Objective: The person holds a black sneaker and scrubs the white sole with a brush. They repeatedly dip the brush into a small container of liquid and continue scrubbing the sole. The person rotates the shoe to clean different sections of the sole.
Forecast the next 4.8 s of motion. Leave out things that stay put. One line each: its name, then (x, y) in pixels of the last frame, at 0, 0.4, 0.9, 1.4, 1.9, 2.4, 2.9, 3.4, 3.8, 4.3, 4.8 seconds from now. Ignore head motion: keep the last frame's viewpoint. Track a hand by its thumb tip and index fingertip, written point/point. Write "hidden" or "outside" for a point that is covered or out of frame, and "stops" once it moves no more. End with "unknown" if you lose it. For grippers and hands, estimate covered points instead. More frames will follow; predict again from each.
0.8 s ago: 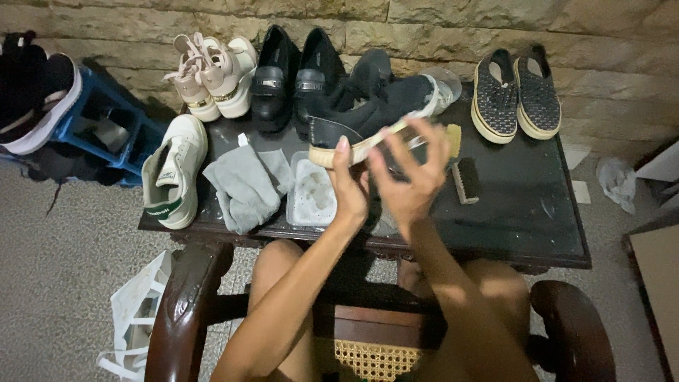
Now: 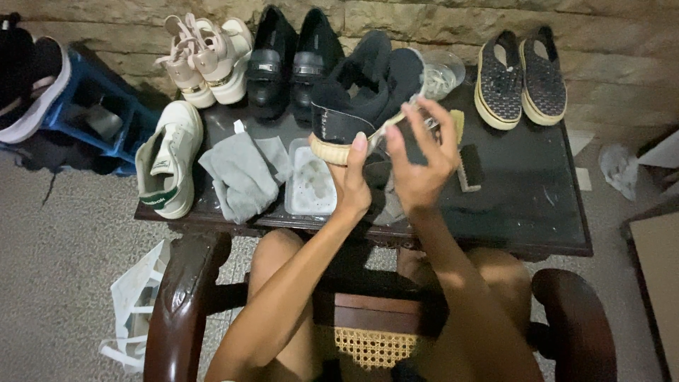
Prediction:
black sneaker with white sole: (366, 106) (370, 105) (361, 104) (359, 109) (357, 106) (366, 107) (357, 107) (354, 104) (339, 106) (338, 103) (359, 102)
small yellowish scrubbing sponge: (420, 132) (410, 140) (391, 148) (390, 153) (434, 122) (400, 144) (436, 120) (448, 112) (443, 104) (429, 118) (422, 141)
left hand: (368, 135)/(337, 117) (338, 133)/(336, 115) (328, 136)/(328, 117) (344, 134)/(336, 121) (311, 136)/(325, 119) (315, 128)/(335, 120) (304, 124)/(323, 116) (278, 110)/(307, 101) (249, 110)/(286, 107) (254, 106)/(289, 104) (272, 110)/(306, 111)
right hand: (390, 127)/(401, 107) (378, 138)/(388, 120) (358, 149)/(367, 130) (355, 154)/(364, 133) (400, 114)/(413, 95) (360, 147)/(370, 130) (404, 112)/(415, 95) (421, 104)/(432, 87) (434, 100)/(443, 85) (456, 102)/(445, 96) (450, 134)/(458, 117)

